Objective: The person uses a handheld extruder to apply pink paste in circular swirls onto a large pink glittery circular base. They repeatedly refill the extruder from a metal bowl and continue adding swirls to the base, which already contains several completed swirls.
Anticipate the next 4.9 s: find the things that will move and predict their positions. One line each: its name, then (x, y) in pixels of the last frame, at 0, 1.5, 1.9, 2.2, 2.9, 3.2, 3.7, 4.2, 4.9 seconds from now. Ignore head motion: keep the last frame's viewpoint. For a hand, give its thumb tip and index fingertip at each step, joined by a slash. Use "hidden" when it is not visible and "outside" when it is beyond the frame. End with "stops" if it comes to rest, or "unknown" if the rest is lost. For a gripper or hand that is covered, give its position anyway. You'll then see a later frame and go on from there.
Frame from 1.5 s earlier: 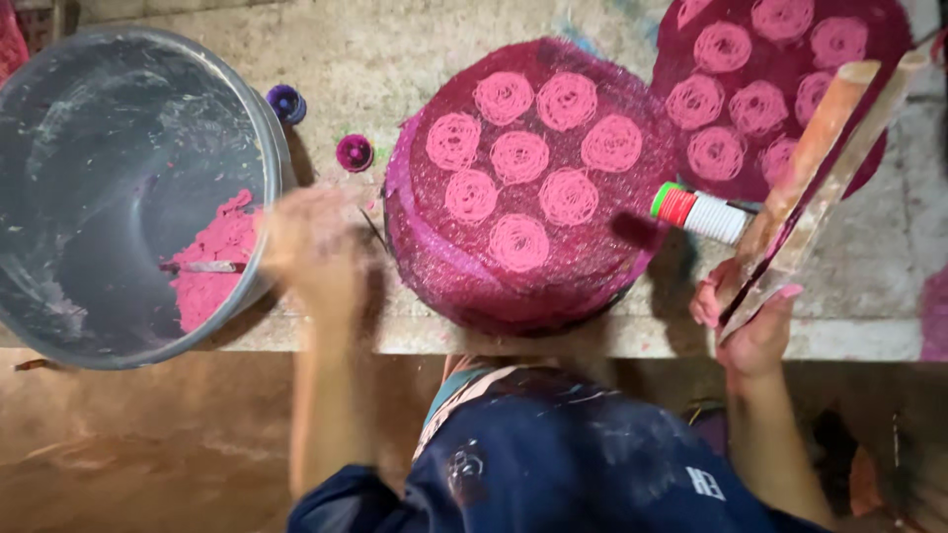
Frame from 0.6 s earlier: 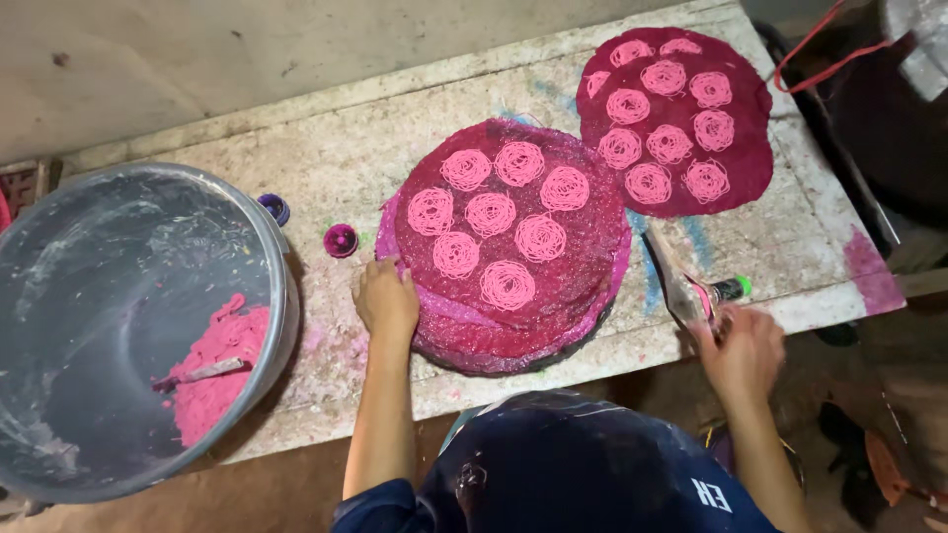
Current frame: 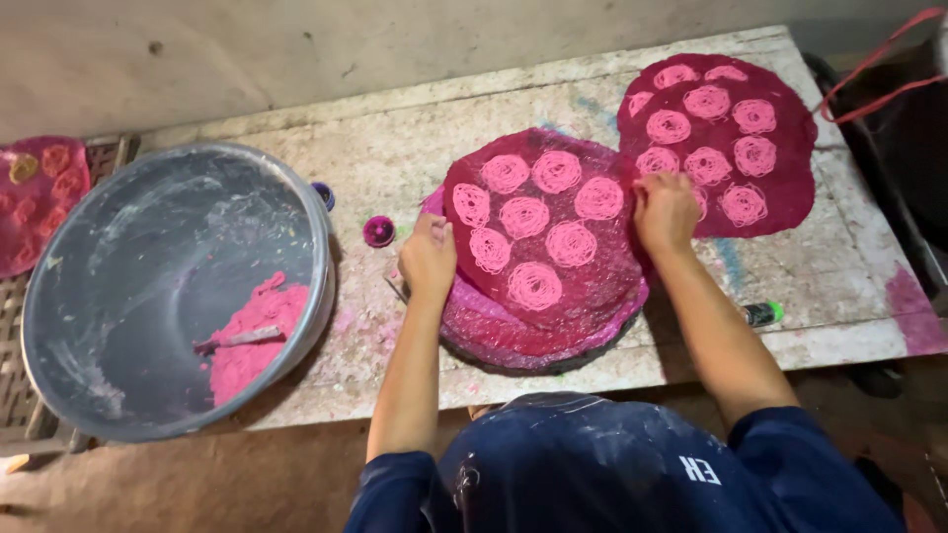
wooden extruder handle with barrel and green nozzle: (755, 314) (730, 274) (545, 315) (451, 346) (163, 358) (120, 389) (133, 358) (96, 381) (85, 372)
wooden extruder handle with plunger: hidden (751, 260) (613, 316) (494, 362) (63, 299) (2, 334) (89, 290) (24, 312) (8, 309)
dark pink round sheet with eight swirls: (536, 222) (772, 173) (772, 173) (772, 173) hidden hidden hidden hidden hidden
left hand: (450, 227)/(443, 223) (597, 204)/(601, 196) (583, 347)/(588, 315) (459, 393)/(453, 375) (162, 387)/(180, 368) (133, 415)/(136, 389) (151, 377)/(166, 366) (110, 381)/(1, 352) (106, 372)/outside
right hand: (641, 193)/(637, 186) (772, 329)/(777, 303) (652, 327)/(637, 275) (514, 327)/(501, 331) (101, 265)/(40, 261) (65, 338)/outside (100, 322)/(94, 305) (64, 302)/(69, 286) (31, 347)/(7, 341)

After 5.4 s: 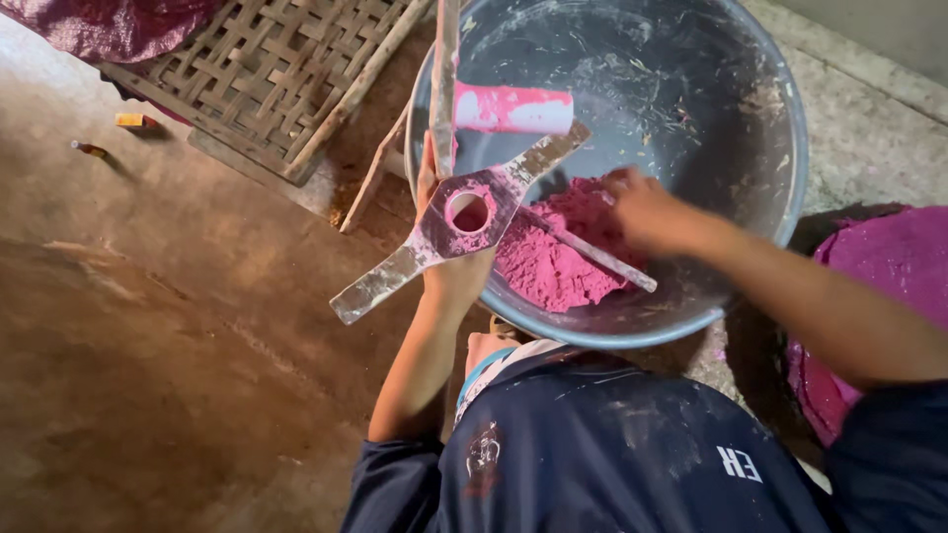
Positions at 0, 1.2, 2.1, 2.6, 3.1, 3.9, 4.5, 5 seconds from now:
wooden extruder handle with barrel and green nozzle: (468, 213) (476, 215) (493, 223) (473, 211) (453, 193) (467, 175) (489, 202) (499, 186)
wooden extruder handle with plunger: (459, 107) (468, 110) (573, 119) (517, 131) (484, 85) (477, 71) (551, 114) (564, 93)
thin flat spatula stick: (588, 250) hidden (659, 199) (632, 167) (606, 168) (594, 197) (623, 180) (579, 172)
left hand: (507, 199)/(433, 138) (511, 200)/(447, 153) (551, 230)/(531, 148) (519, 213)/(494, 150) (502, 197)/(474, 127) (471, 164)/(439, 105) (515, 212)/(505, 160) (524, 210)/(509, 138)
right hand: (622, 228)/(608, 219) (599, 227)/(606, 228) (687, 212)/(659, 212) (712, 195)/(674, 188) (656, 208)/(607, 174) (606, 230)/(585, 204) (699, 210)/(664, 198) (638, 217)/(624, 189)

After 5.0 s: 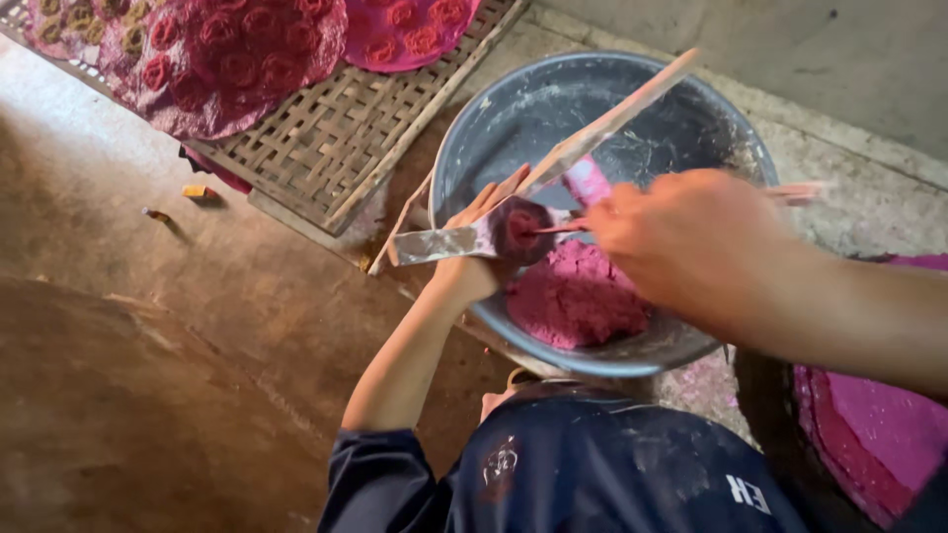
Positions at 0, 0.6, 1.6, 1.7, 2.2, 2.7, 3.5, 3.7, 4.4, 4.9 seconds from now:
wooden extruder handle with barrel and green nozzle: (515, 231) (549, 233) outside outside outside outside outside outside outside outside
wooden extruder handle with plunger: (570, 155) (640, 126) outside outside outside outside outside outside outside outside
thin flat spatula stick: (585, 224) (636, 283) stops
left hand: (537, 251)/(525, 192) (587, 264)/(590, 243) outside outside outside (918, 260)/outside (922, 250)/outside (943, 239)/outside (856, 367)/(903, 333) outside
right hand: (632, 240)/(619, 219) (712, 260)/(709, 196) outside outside outside outside outside outside outside outside

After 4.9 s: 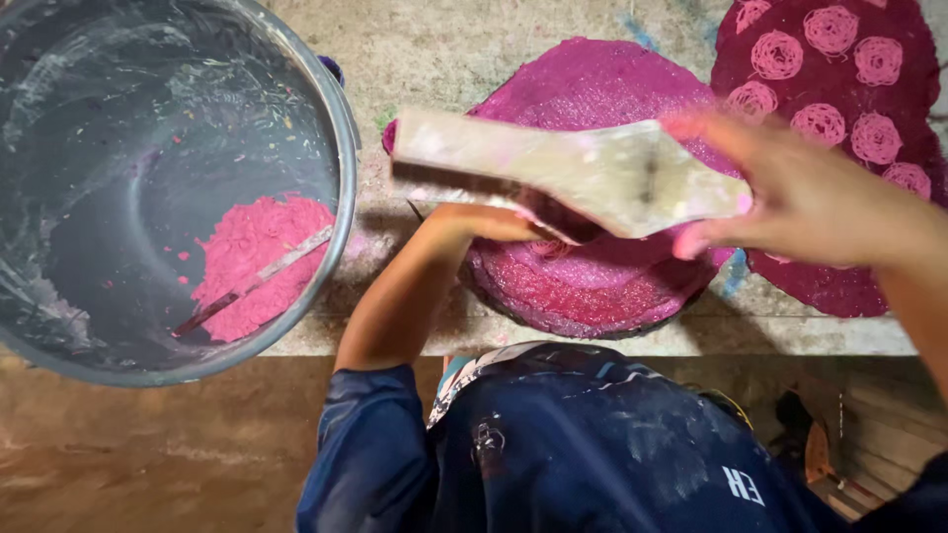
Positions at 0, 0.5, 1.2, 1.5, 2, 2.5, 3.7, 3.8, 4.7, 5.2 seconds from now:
wooden extruder handle with barrel and green nozzle: (555, 219) (571, 180) (544, 129) (553, 120) (557, 112) (551, 95) (574, 88) (583, 101) (598, 82) (636, 53)
wooden extruder handle with plunger: (634, 178) (610, 135) (575, 91) (581, 85) (585, 79) (584, 70) (607, 61) (606, 64) (626, 52) (677, 33)
left hand: (572, 244)/(594, 162) (421, 61)/(489, 34) (416, 8)/(446, 19) (425, 5)/(453, 14) outside (494, 134)/(498, 93) outside outside outside (523, 85)/(525, 49)
right hand: (688, 233)/(684, 128) (658, 168)/(641, 227) (610, 119)/(623, 170) (623, 108)/(634, 152) (622, 106)/(636, 140) (619, 104)/(626, 135) (645, 79)/(644, 122) (642, 82)/(642, 136) (664, 70)/(677, 108) (705, 74)/(673, 113)

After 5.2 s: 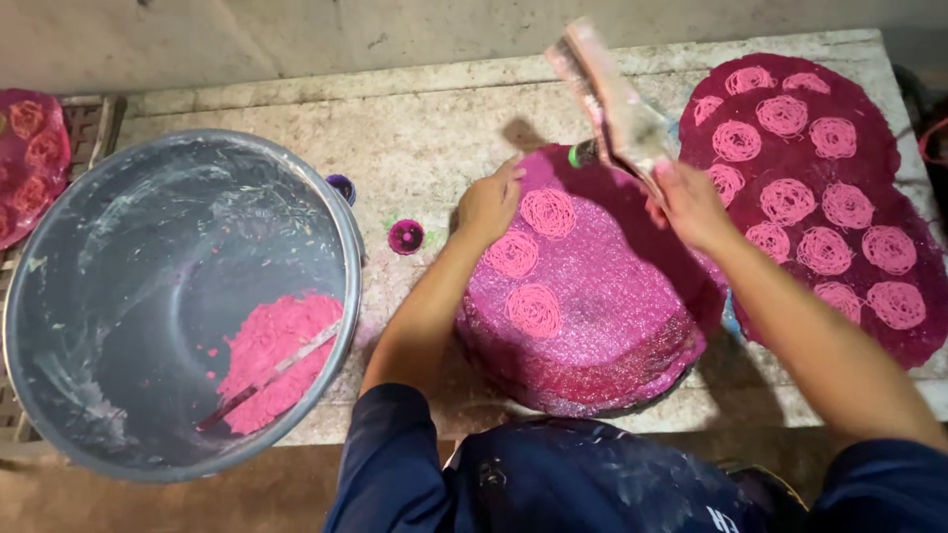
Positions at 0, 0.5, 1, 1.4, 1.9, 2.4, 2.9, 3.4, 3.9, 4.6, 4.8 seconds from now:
wooden extruder handle with barrel and green nozzle: (601, 148) (645, 278) (649, 312) (612, 310) (211, 299) (201, 325) (16, 515) outside (173, 450) (76, 468) (78, 471)
wooden extruder handle with plunger: (634, 130) (630, 235) (623, 267) (585, 265) (210, 258) (196, 301) outside outside (69, 435) (94, 377) (97, 380)
left hand: (516, 179)/(517, 150) (608, 217)/(593, 158) (663, 201)/(690, 146) (619, 197)/(647, 145) (8, 223)/(59, 245) (91, 291)/(121, 291) (112, 466)/(132, 410) outside (172, 482)/(202, 465) (118, 479)/(101, 447) (119, 484)/(104, 454)
right hand: (661, 161)/(647, 194) (646, 325)/(646, 366) (644, 375)/(651, 405) (617, 383)/(621, 400) (280, 254)/(327, 288) (213, 306)/(279, 320) outside outside (100, 372)/(51, 386) (118, 435)/(35, 490) (100, 433)/(15, 493)

